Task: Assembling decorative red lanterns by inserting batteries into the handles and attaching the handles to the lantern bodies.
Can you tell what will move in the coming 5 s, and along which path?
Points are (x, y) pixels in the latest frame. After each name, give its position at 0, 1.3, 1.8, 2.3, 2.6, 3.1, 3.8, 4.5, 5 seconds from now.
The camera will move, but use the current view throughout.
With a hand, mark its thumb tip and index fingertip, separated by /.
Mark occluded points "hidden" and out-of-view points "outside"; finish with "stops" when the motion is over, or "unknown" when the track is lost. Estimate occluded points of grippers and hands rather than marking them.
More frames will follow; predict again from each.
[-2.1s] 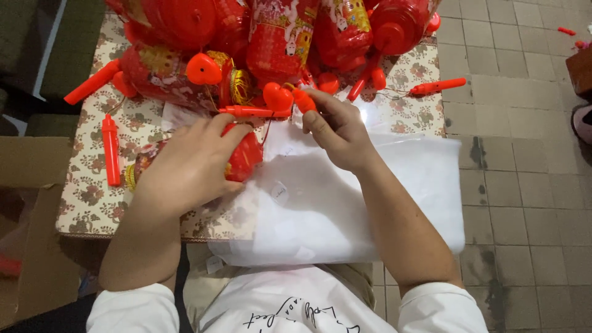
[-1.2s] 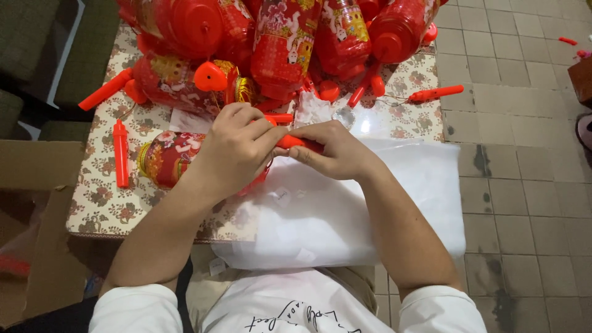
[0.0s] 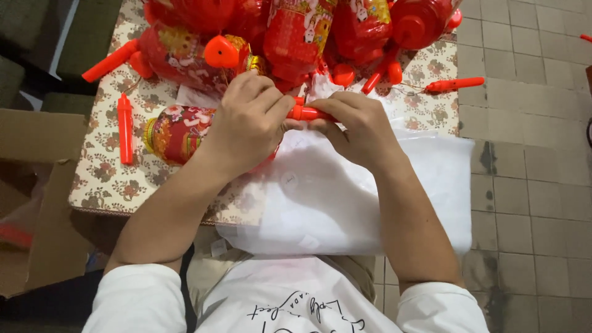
red plastic handle tube: (324, 115) (330, 117) (327, 118) (328, 111) (329, 106) (323, 105) (327, 106) (334, 108) (327, 105)
left hand: (304, 121)/(286, 100) (302, 126)/(300, 108) (304, 130)/(300, 112) (306, 123)/(300, 109) (305, 117)/(300, 102) (308, 118)/(302, 99) (309, 121)/(303, 104) (310, 121)/(302, 100) (308, 116)/(307, 95)
right hand: (307, 122)/(310, 106) (308, 122)/(311, 108) (314, 119)/(313, 109) (306, 123)/(312, 104) (309, 111)/(312, 98) (314, 110)/(314, 94) (312, 114)/(314, 95) (317, 108)/(320, 100) (316, 108)/(313, 100)

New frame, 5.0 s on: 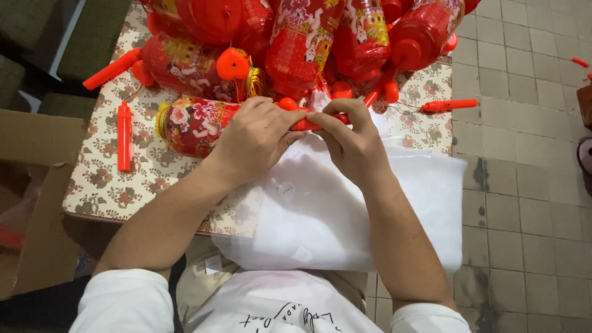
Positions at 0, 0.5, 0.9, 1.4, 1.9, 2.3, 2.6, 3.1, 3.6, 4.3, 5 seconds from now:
red plastic handle tube: (324, 121) (323, 103) (319, 109) (303, 123) (271, 104) (257, 90) (263, 94) stops
red handle cap on a cord: (294, 124) (276, 130) hidden hidden hidden hidden hidden hidden hidden hidden hidden
blue batteries: hidden (286, 126) (305, 136) (307, 141) (309, 147) (311, 148) (361, 106) (354, 109) (352, 118) (356, 117) (359, 115)
left hand: (305, 132)/(305, 111) (303, 131)/(295, 106) (315, 146)/(314, 117) (291, 121)/(295, 83) (269, 101)/(247, 64) (247, 85)/(227, 58) (259, 92)/(242, 64) stops
right hand: (313, 124)/(310, 116) (324, 123)/(363, 77) (327, 113)/(337, 85) (319, 117)/(300, 112) (313, 114)/(284, 133) (307, 122)/(290, 133) (366, 85)/(353, 82) (351, 110)/(351, 105) (365, 99)/(367, 78) (350, 114)/(350, 96) (350, 101)/(343, 95)

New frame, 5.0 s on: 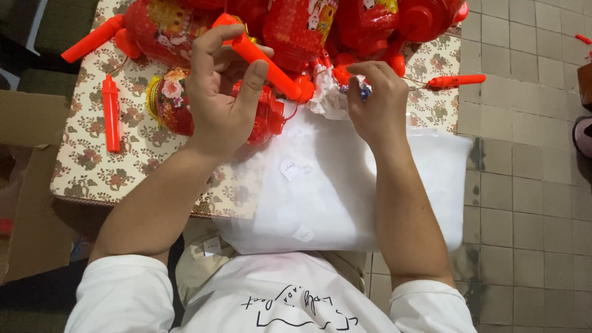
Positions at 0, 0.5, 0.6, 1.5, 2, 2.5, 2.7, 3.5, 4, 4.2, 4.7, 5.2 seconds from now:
red plastic handle tube: (266, 68) (299, 95) (359, 63) (343, 71) (343, 124) (345, 126) (349, 125) (340, 141) (358, 90) (354, 90) (345, 88) (329, 75)
red handle cap on a cord: hidden hidden hidden hidden hidden (309, 98) (308, 96) (306, 101) (296, 87) (294, 86) (290, 83) (289, 80)
left hand: (261, 63)/(241, 34) (306, 112)/(296, 76) (310, 112)/(297, 69) (301, 106)/(297, 97) (306, 104)/(314, 79) (289, 92)/(308, 71) (299, 98)/(309, 74) (308, 109)/(313, 83) (300, 97)/(303, 72) (298, 94)/(301, 71) (295, 90)/(297, 70) (293, 88)/(294, 67)
right hand: (354, 77)/(347, 69) (306, 101)/(303, 85) (336, 78)/(341, 82) (337, 81)/(346, 73) (306, 94)/(327, 113) (303, 109)/(328, 118) (306, 105)/(332, 116) (304, 110)/(327, 124) (355, 106)/(340, 90) (339, 92)/(343, 76) (338, 89)/(340, 76) (318, 92)/(337, 91)

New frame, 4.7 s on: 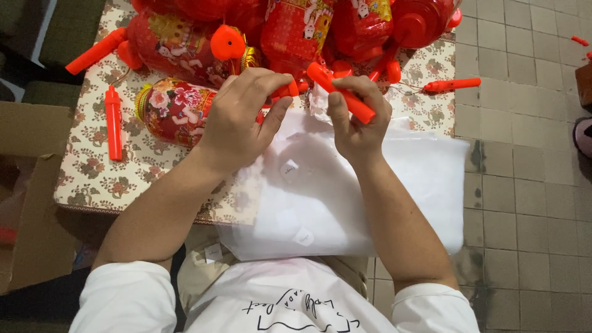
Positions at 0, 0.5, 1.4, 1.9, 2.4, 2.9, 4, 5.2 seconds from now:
red plastic handle tube: (340, 93) (325, 81) (329, 98) (329, 98) (332, 88) (325, 88) (325, 98) (324, 97)
red handle cap on a cord: (287, 90) (285, 88) (294, 95) (294, 100) (292, 93) (286, 87) (285, 92) (288, 95)
right hand: (334, 95)/(335, 83) (314, 98)/(333, 97) (315, 96)/(330, 87) (328, 97)/(335, 91) (327, 93)/(334, 80) (327, 87)/(329, 83) (314, 102)/(325, 86) (313, 100)/(318, 84)

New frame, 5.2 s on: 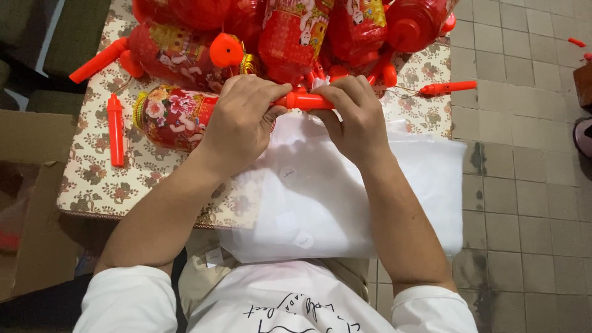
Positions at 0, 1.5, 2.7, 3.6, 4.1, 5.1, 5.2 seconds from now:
red printed lantern with yellow tassel: (187, 119) (187, 119) (187, 119) (187, 119) (186, 119) (261, 97) (266, 95)
red plastic handle tube: (320, 102) (321, 103) (318, 112) (339, 93) (357, 78) (342, 85) (334, 88)
red handle cap on a cord: (285, 100) (285, 100) (286, 107) (302, 89) (336, 57) (345, 54) (337, 59)
left hand: (290, 108)/(291, 86) (287, 105)/(289, 89) (286, 108)/(288, 96) (294, 110)/(280, 66) (286, 121)/(271, 83) (269, 131)/(235, 31) (270, 120)/(240, 32)
right hand: (309, 105)/(314, 90) (305, 113)/(317, 86) (307, 118)/(308, 105) (339, 108)/(336, 78) (358, 101)/(359, 74) (335, 99)/(352, 67) (333, 108)/(347, 73)

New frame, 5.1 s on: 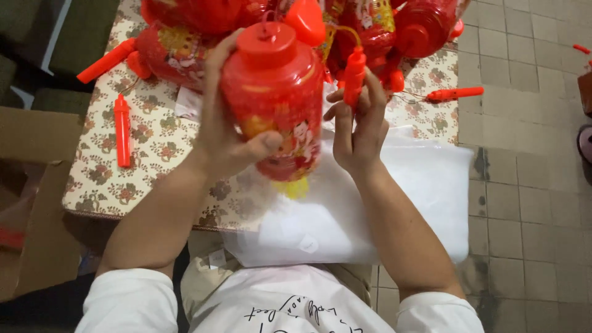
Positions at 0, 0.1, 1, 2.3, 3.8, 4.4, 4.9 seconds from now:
red printed lantern with yellow tassel: (276, 104) (281, 101) (279, 102) (287, 108) (293, 108) stops
red plastic handle tube: (352, 91) (345, 94) (330, 110) (335, 125) (341, 120) stops
red handle cap on a cord: (356, 60) (348, 64) (334, 75) (349, 88) (358, 81) (353, 84) (350, 82)
left hand: (280, 137)/(249, 36) (281, 126)/(254, 37) (256, 103)/(247, 31) (266, 111)/(261, 35) (278, 123)/(272, 42) (287, 124)/(268, 42) (277, 115)/(272, 43)
right hand: (345, 104)/(363, 73) (343, 114)/(358, 79) (332, 132)/(350, 83) (337, 124)/(359, 88) (345, 118)/(368, 80) (341, 123)/(361, 84) (344, 121)/(358, 85)

